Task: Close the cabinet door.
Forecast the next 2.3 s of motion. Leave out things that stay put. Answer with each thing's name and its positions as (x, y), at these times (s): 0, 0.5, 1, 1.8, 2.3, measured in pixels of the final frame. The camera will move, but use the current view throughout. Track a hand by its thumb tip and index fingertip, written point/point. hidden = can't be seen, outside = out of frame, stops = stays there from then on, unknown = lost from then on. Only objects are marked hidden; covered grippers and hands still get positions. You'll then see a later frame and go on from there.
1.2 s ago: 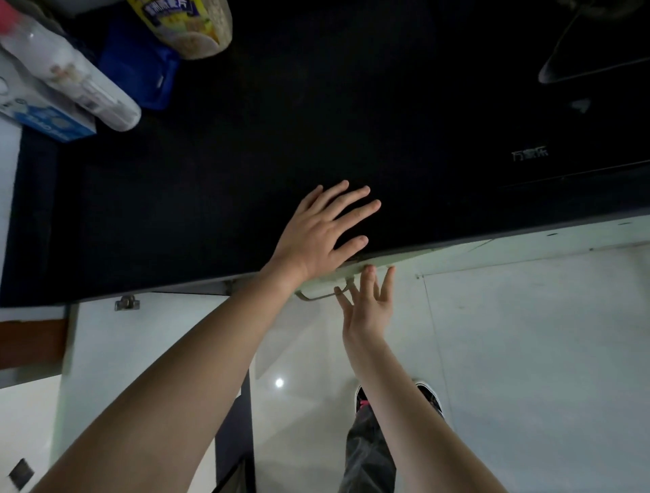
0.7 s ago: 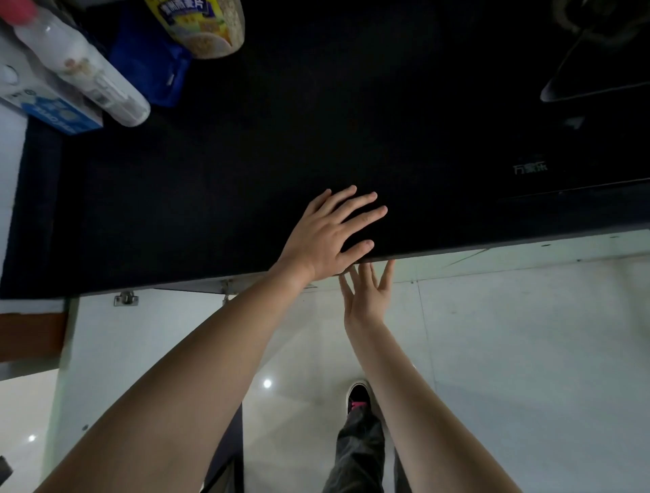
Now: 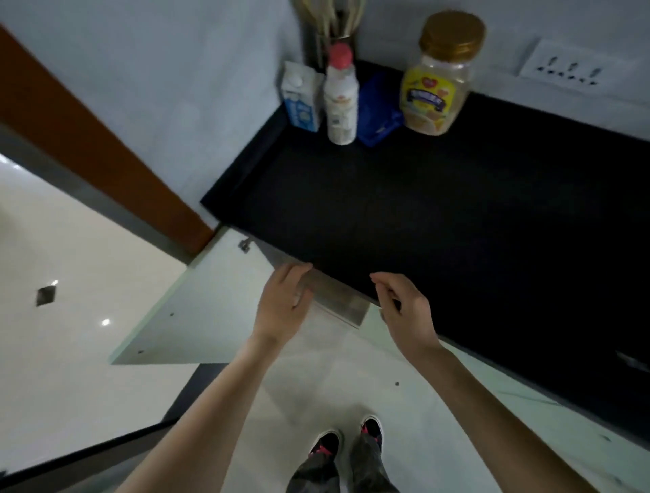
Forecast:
pale green cabinet door with metal handle: (203, 313) (206, 296) (260, 307) (319, 292) (311, 284)
left hand: (308, 285)/(310, 266) (175, 297)/(168, 296) (262, 317)/(262, 312) (326, 283)/(313, 272) (289, 290)/(289, 281)
right hand: (380, 289)/(371, 276) (330, 258)/(330, 234) (332, 257)/(332, 232) (366, 274)/(360, 251) (369, 251)/(365, 236)

